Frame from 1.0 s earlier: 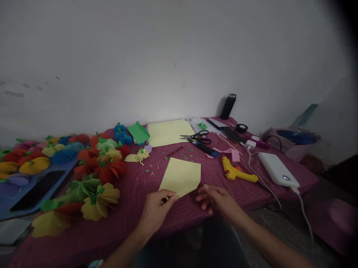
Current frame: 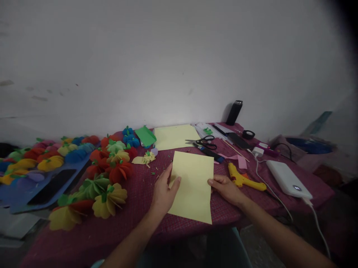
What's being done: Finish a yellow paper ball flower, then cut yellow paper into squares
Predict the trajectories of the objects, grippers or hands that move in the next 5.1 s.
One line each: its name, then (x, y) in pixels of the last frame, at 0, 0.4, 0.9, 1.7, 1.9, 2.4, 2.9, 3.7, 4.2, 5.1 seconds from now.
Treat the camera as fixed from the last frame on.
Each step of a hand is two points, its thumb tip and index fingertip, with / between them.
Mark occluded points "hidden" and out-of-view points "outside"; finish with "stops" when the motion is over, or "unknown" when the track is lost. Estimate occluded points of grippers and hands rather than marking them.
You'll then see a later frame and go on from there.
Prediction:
yellow paper sheet: (192, 185) (192, 186) (193, 190) (193, 189) (194, 187) (205, 178) (185, 193) (170, 196) (167, 185) (166, 189)
left hand: (178, 178)/(172, 163) (178, 181)/(175, 167) (180, 170)/(184, 178) (179, 172)/(185, 173) (185, 178)/(185, 185) (191, 165)/(192, 172) (171, 171)/(170, 168) (157, 171)/(145, 160) (159, 180)/(150, 167) (158, 188)/(151, 178)
right hand: (208, 182)/(206, 187) (207, 181)/(205, 186) (208, 184)/(205, 188) (208, 183)/(205, 187) (209, 182)/(205, 185) (222, 171)/(219, 172) (195, 176)/(197, 182) (178, 166)/(178, 168) (177, 156)/(177, 160) (190, 202)/(190, 209)

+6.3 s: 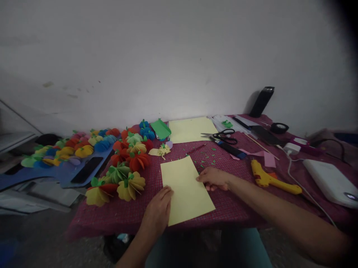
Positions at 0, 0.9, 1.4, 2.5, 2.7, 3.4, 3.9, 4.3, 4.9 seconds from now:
black and blue utility knife: (232, 150) (232, 150) (232, 150) (238, 151) (247, 202) (240, 227) (236, 234) (234, 233) hidden
left hand: (168, 199)/(175, 190) (199, 178)/(200, 166) (200, 180)/(196, 164) (193, 176)/(196, 170) (193, 219)/(199, 196) (180, 223)/(187, 199) (164, 221)/(177, 199) (166, 226)/(175, 203) (170, 219)/(178, 208)
right hand: (196, 180)/(199, 185) (208, 196)/(198, 186) (230, 200)/(219, 194) (247, 163)/(235, 146) (265, 219)/(246, 192) (260, 245)/(238, 216) (256, 253)/(235, 225) (251, 249)/(231, 222) unknown

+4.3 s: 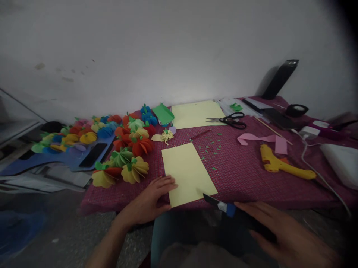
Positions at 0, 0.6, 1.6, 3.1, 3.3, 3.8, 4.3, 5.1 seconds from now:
black and blue utility knife: (238, 214) hidden (231, 210) (234, 198) (230, 197) (231, 193) (228, 191) (222, 185)
left hand: (170, 207)/(178, 186) (173, 201)/(181, 191) (210, 194)/(212, 175) unknown

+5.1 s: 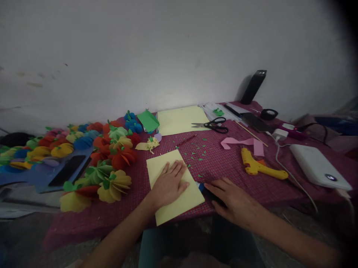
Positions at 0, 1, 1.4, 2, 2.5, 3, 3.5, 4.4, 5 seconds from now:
black and blue utility knife: (208, 194) (207, 183) (206, 184) (203, 178) (197, 173) (200, 172) (196, 170) (195, 165) (194, 162)
left hand: (189, 184)/(188, 167) (189, 185)/(188, 166) (184, 170)/(182, 156) unknown
right hand: (217, 200)/(204, 186) (215, 190)/(204, 178) (214, 190)/(202, 178) (211, 184)/(200, 173) (203, 178)/(194, 168) (206, 177)/(196, 167) (201, 174)/(194, 164) (199, 168)/(191, 160) (198, 166)/(190, 157)

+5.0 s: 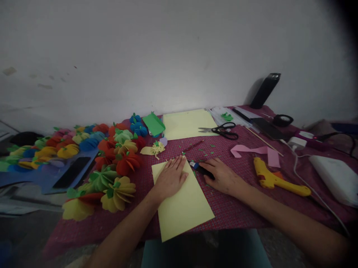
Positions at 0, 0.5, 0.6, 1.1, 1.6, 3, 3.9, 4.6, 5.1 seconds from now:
yellow paper sheet: (180, 195) (179, 195) (179, 195) (179, 195) (179, 196) (180, 197) (185, 167) (204, 154) (238, 140)
yellow paper sheet: hidden hidden hidden hidden hidden hidden hidden (169, 161) (152, 147)
black and blue utility knife: (201, 170) (198, 168) (201, 168) (198, 167) (218, 167) (249, 139) stops
right hand: (206, 174)/(198, 165) (203, 172)/(195, 163) (205, 172)/(197, 163) (202, 170)/(194, 162) (223, 173)/(216, 162) (198, 168)/(196, 161) (199, 156)/(195, 156) (215, 140)/(209, 140) (234, 131)/(228, 133)

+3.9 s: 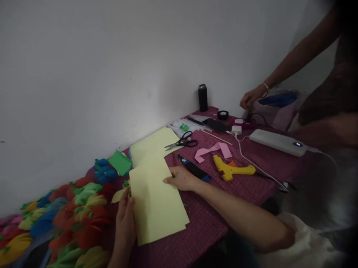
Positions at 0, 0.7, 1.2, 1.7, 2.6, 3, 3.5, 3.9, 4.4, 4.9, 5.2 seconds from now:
yellow paper sheet: (157, 199) (170, 177) (188, 153) (180, 166) (164, 191) (153, 181) (156, 186) (157, 187) (162, 197) (163, 200) (163, 201)
yellow paper sheet: hidden (138, 202) (115, 196) (125, 180) (129, 181) hidden hidden hidden (139, 180) stops
left hand: (134, 196)/(128, 188) (130, 199)/(133, 196) (98, 208)/(102, 201) (107, 184)/(108, 176) (148, 186)/(147, 182) (142, 187)/(143, 185) (146, 191)/(148, 188) (145, 191)/(147, 187) (143, 196)/(144, 186) (140, 195)/(142, 193) (141, 196)/(143, 193)
right hand: (165, 182)/(164, 182) (173, 160)/(170, 161) (182, 147)/(180, 150) unknown

